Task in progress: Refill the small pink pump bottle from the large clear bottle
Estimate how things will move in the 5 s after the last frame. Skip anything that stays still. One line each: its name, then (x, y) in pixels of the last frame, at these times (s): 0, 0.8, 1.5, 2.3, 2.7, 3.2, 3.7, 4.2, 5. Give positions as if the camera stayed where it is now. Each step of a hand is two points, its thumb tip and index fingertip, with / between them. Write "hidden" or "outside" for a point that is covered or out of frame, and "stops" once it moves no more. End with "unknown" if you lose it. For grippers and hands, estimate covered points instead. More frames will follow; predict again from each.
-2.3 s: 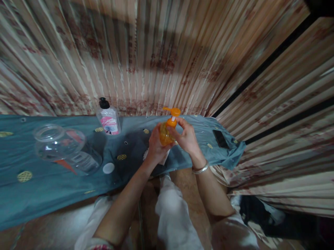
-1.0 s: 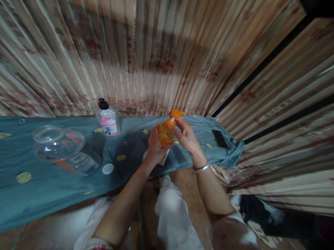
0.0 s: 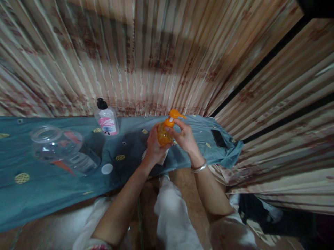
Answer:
orange pump bottle: (165, 133) (165, 133) (165, 134) (164, 135) (165, 119) (161, 110) stops
white paper tissue: (162, 160) (162, 160) (162, 160) (162, 160) (162, 160) (162, 160) (162, 160) (162, 160) (157, 152)
left hand: (173, 143)/(159, 124) (172, 142)/(159, 124) (171, 142)/(159, 125) (163, 155)/(150, 135) (158, 156)/(147, 138) (148, 155)/(137, 138) (145, 155)/(134, 138) stops
right hand: (166, 127)/(166, 121) (165, 126)/(165, 123) (164, 127)/(165, 123) (165, 118)/(168, 117) (165, 101)/(171, 102) (162, 95)/(169, 96) (162, 97)/(170, 99) (167, 103)/(175, 101) (165, 143)/(165, 142)

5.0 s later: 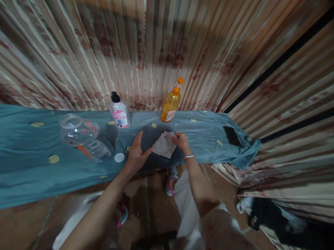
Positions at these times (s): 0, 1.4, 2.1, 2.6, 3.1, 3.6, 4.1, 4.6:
small clear bottle with pink label: (120, 114) (120, 114) (120, 114) (120, 114) (120, 114) (120, 117) (137, 137) (144, 163)
black bottle cap: (115, 97) (115, 97) (115, 97) (115, 97) (115, 97) (117, 100) (143, 117) (143, 146)
white paper tissue: (164, 144) (161, 152) (160, 150) (161, 149) (155, 152) (145, 156) (145, 156) hidden
left hand: (152, 147)/(144, 132) (147, 178)/(138, 162) (104, 146)/(56, 141) unknown
right hand: (173, 138)/(173, 136) (165, 145)/(168, 143) (164, 150)/(164, 142) (167, 145)/(167, 141) (157, 140)/(158, 134) (108, 112)/(117, 96) (131, 130)/(142, 122) (142, 154)/(144, 142)

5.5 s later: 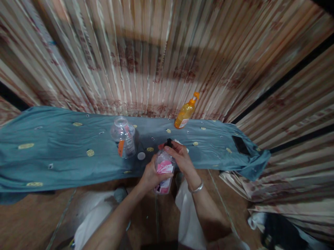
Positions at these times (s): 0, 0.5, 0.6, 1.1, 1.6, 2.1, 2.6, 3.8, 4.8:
small clear bottle with pink label: (164, 170) (164, 171) (164, 170) (162, 169) (161, 169) (161, 169) (160, 168) (158, 168) (158, 171)
left hand: (172, 174)/(163, 156) (170, 174)/(163, 158) (170, 174)/(163, 158) (169, 173)/(161, 158) (167, 171)/(159, 156) (168, 172)/(159, 157) (166, 174)/(157, 158) (164, 173)/(155, 157) (164, 177)/(157, 161)
right hand: (163, 147)/(162, 146) (167, 146)/(170, 146) (169, 145)/(167, 146) (167, 146)/(165, 147) (165, 144)/(163, 143) (164, 146)/(166, 144) (159, 148)/(162, 142) (160, 148)/(160, 144) (175, 152)/(174, 144)

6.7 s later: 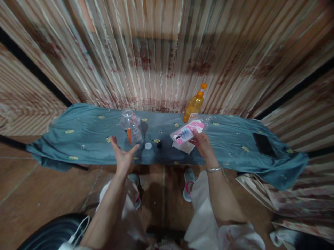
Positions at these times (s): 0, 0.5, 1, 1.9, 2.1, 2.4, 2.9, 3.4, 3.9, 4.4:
small clear bottle with pink label: (188, 132) (198, 132) (199, 133) (200, 135) (200, 135) (200, 135) (190, 131) (189, 130) (188, 129) (186, 128)
large clear bottle with orange label: (131, 128) (131, 126) (136, 120) (174, 138) (175, 142) (170, 148) (159, 114) (156, 122) (156, 125) (153, 123)
left hand: (140, 144)/(116, 134) (143, 138)/(132, 133) (151, 138)/(139, 128) (171, 162)/(162, 139) (154, 158)/(155, 145) (147, 153)/(159, 151) (143, 121)/(152, 121) (140, 125)/(145, 124) (144, 126)/(146, 125) (141, 123)/(142, 122)
right hand: (193, 131)/(190, 133) (200, 133)/(200, 133) unknown

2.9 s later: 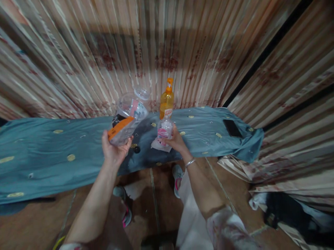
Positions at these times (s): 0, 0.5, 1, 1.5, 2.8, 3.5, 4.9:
large clear bottle with orange label: (127, 119) (126, 127) (126, 130) (122, 129) (118, 127) (118, 126) (119, 120)
left hand: (106, 130)/(119, 128) (105, 135)/(112, 132) (109, 135)/(113, 134) (104, 132)/(107, 131) (101, 131)/(104, 130) (101, 129)/(103, 130) (104, 121)/(105, 121)

